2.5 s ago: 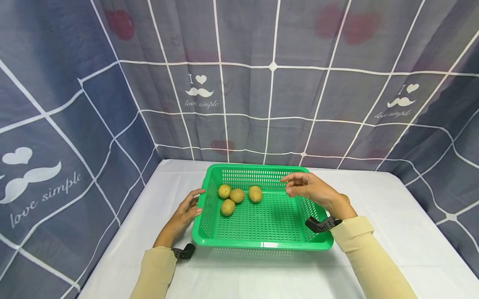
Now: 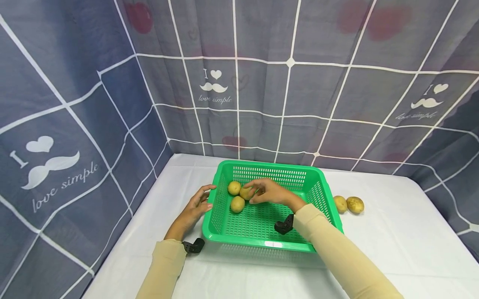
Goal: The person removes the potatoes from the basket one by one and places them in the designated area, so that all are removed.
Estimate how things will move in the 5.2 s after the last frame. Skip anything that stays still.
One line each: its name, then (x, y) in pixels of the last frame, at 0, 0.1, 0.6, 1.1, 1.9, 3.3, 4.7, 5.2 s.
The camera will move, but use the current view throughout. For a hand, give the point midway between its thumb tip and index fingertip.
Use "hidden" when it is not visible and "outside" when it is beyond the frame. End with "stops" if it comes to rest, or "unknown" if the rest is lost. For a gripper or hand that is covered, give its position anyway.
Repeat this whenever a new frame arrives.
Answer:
yellow potato: (237, 204) (237, 204) (237, 204) (237, 205) (238, 206) (243, 188) (273, 172) (289, 175)
right hand: (246, 197) (244, 197) (239, 202) (237, 202) (237, 210) (240, 190) (270, 173) (286, 176)

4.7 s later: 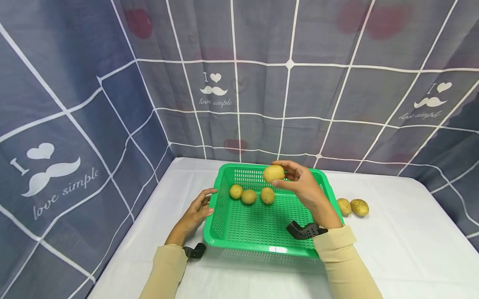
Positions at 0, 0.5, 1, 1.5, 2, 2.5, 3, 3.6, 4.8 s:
yellow potato: (274, 174) (290, 178) (306, 179) (318, 183) (332, 186) (346, 189) (356, 195) (370, 199) (380, 208)
right hand: (272, 175) (287, 178) (305, 180) (317, 183) (332, 188) (347, 191) (356, 196) (369, 200) (383, 209)

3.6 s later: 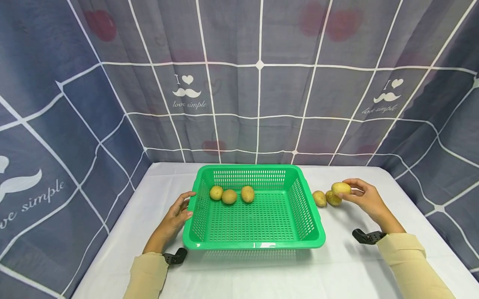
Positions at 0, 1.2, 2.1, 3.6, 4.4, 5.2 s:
yellow potato: (341, 189) (352, 197) stops
right hand: (341, 190) (354, 198) (351, 200) (341, 195) (317, 188) (299, 178)

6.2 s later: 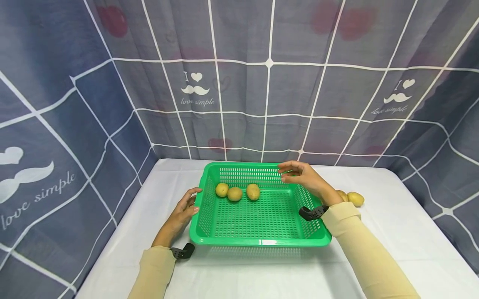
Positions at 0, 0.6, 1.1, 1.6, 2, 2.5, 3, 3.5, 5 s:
yellow potato: (253, 192) (253, 192) (253, 192) (253, 192) (253, 192) (253, 192) (253, 191) (252, 192) (255, 182)
right hand: (280, 174) (269, 174) (262, 177) (256, 185) (255, 190) (252, 193) (250, 194) (250, 194) (254, 185)

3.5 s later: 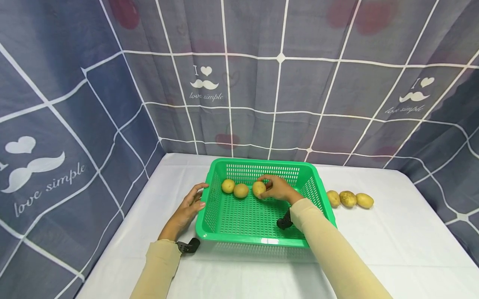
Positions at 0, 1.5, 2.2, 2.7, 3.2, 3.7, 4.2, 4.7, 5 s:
yellow potato: (259, 189) (263, 180) (270, 170) (280, 165) (294, 165) (311, 169) (326, 177) (338, 185) (343, 189)
right hand: (257, 192) (261, 182) (269, 171) (279, 165) (291, 166) (308, 171) (324, 178) (337, 187) (341, 190)

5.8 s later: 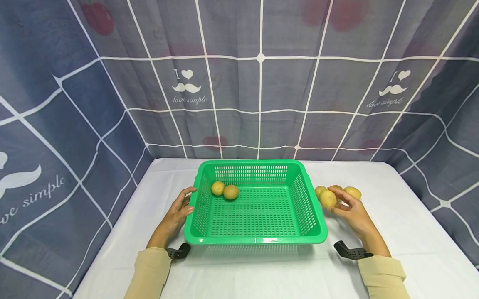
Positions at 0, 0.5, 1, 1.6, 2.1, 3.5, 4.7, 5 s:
yellow potato: (328, 200) (327, 207) (328, 212) stops
right hand: (328, 200) (327, 207) (328, 212) (330, 213) (331, 213) (336, 204) (299, 187) (288, 185)

